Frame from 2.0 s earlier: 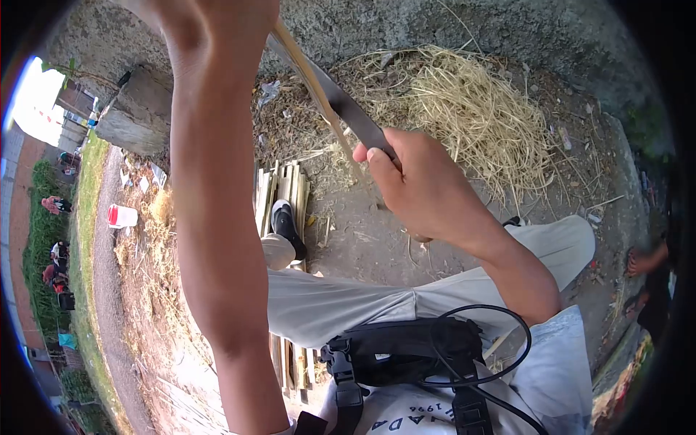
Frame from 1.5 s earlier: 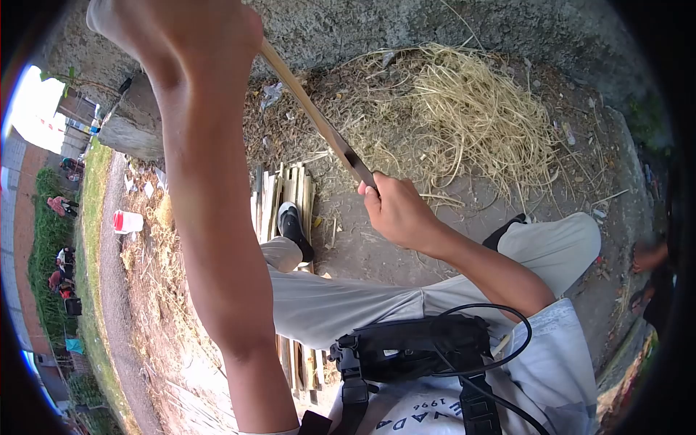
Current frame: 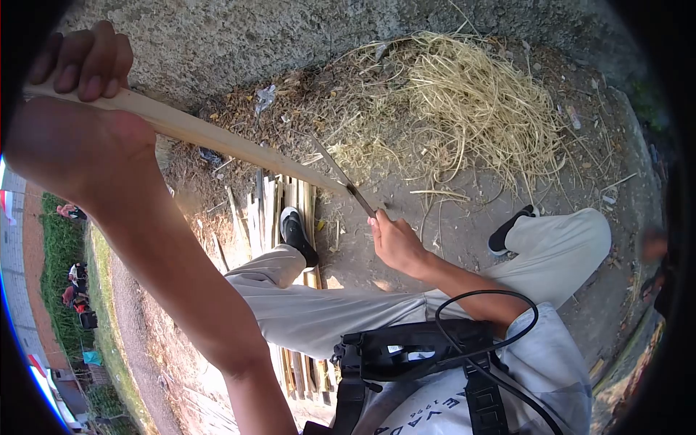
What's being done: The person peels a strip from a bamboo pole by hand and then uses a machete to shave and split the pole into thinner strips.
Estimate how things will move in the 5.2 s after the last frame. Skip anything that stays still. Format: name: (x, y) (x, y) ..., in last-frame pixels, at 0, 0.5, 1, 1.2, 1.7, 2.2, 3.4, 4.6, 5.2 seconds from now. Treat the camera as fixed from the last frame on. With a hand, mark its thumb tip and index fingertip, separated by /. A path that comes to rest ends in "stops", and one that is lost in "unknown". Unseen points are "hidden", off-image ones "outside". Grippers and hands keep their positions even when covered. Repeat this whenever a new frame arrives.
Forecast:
long bamboo slat: (223, 141) (224, 157) (237, 169) (223, 181) (225, 192) (226, 206) (236, 195) (185, 152) (282, 65)
machete with wooden handle: (350, 187) (342, 188) (318, 183) (364, 201) (366, 200) (348, 197) (356, 198) (384, 132) (374, 138)
right hand: (370, 221)/(375, 220) (367, 222)/(371, 222) (355, 226)/(358, 226) (380, 226)/(385, 228) (380, 227)/(384, 230) (364, 225)/(367, 223) (373, 225)/(378, 228) (397, 178)/(399, 178) (383, 167)/(386, 178)

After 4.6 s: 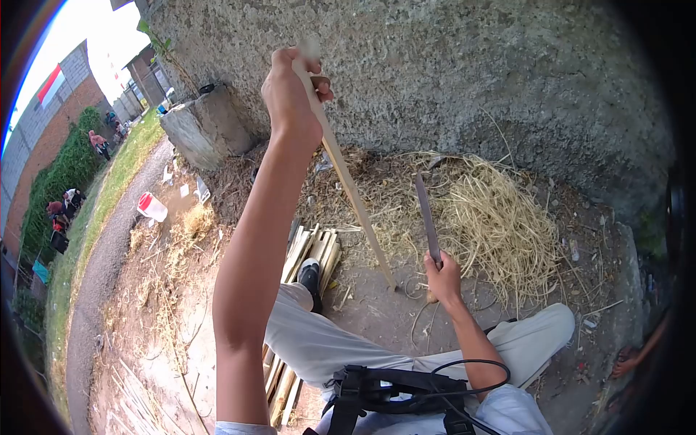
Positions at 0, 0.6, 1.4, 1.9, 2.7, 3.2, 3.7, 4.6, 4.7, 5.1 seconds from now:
long bamboo slat: (344, 174) (425, 165) (389, 183) (379, 198) (379, 165) (379, 185) (384, 189) (402, 187) (405, 189) (412, 191)
machete with wooden handle: (428, 223) (423, 224) (416, 228) (405, 261) (414, 227) (405, 199) (407, 203) (423, 195) (431, 178) (423, 207)
left hand: (292, 51)/(305, 63) (416, 29)/(438, 58) (376, 32)/(410, 68) (363, 33)/(396, 75) (368, 28)/(386, 51) (351, 26)/(377, 66) (346, 28)/(378, 67) (383, 33)/(416, 65) (389, 37)/(420, 70) (400, 39)/(430, 75)
right hand: (426, 258)/(427, 259) (422, 245)/(421, 254) (422, 248)/(414, 254) (408, 276)/(404, 281) (421, 252)/(414, 259) (405, 226)/(399, 235) (411, 232)/(405, 243) (426, 216)/(418, 232) (426, 212)/(420, 229) (424, 226)/(421, 241)

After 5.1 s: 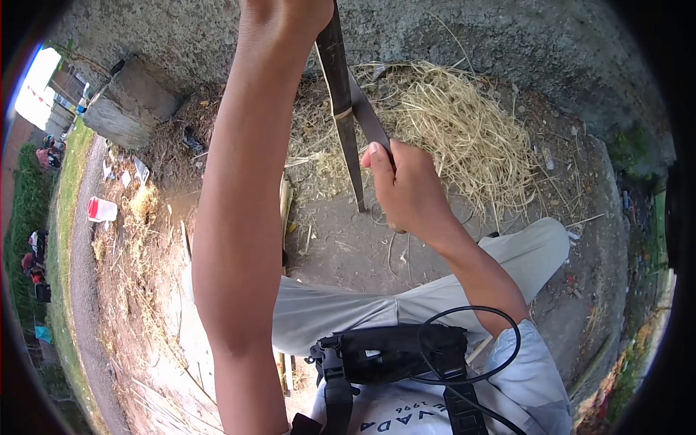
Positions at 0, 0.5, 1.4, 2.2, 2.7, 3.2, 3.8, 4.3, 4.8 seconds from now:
long bamboo slat: (340, 100) (356, 89) (366, 90) (336, 94) (329, 86) (331, 87) (338, 83) (315, 86) (309, 87)
machete with wooden handle: (370, 123) (370, 137) (373, 153) (363, 173) (361, 177) (361, 177) (345, 96) (361, 181) (339, 128)
right hand: (375, 150)/(375, 171) (379, 161)/(386, 187) (382, 172)/(387, 192) (374, 189)/(381, 206) (360, 201)/(365, 210) (370, 195)/(375, 200) (365, 143)/(367, 175) (373, 201)/(377, 218) (360, 169)/(364, 186)

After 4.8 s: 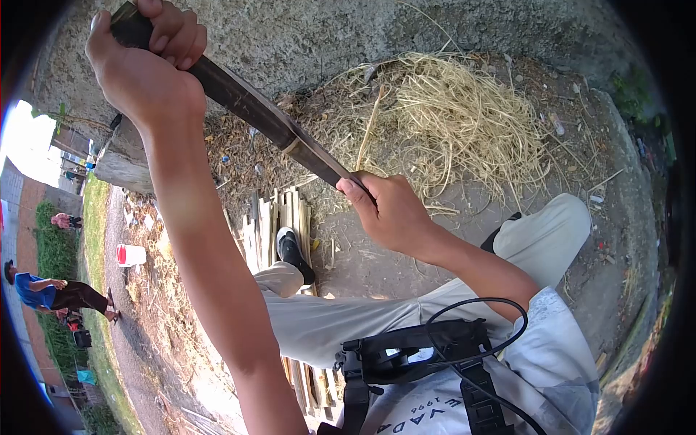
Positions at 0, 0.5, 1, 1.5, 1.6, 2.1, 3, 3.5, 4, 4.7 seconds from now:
long bamboo slat: (269, 132) (265, 133) (283, 127) (292, 128) (294, 123) (278, 132) (260, 133) (260, 134) (243, 154) (266, 125)
machete with wooden handle: (321, 153) (349, 181) (380, 208) (389, 218) (389, 215) (395, 226) (390, 226) (392, 226) (394, 226) (405, 159)
right hand: (348, 190)/(359, 204) (371, 213)/(380, 227) (386, 222)/(393, 228) (388, 224)/(394, 230) (391, 224)/(397, 231) (395, 233)/(402, 240) (393, 236)/(399, 244) (398, 238)/(404, 247) (398, 239)/(406, 250) (427, 191)/(432, 191)

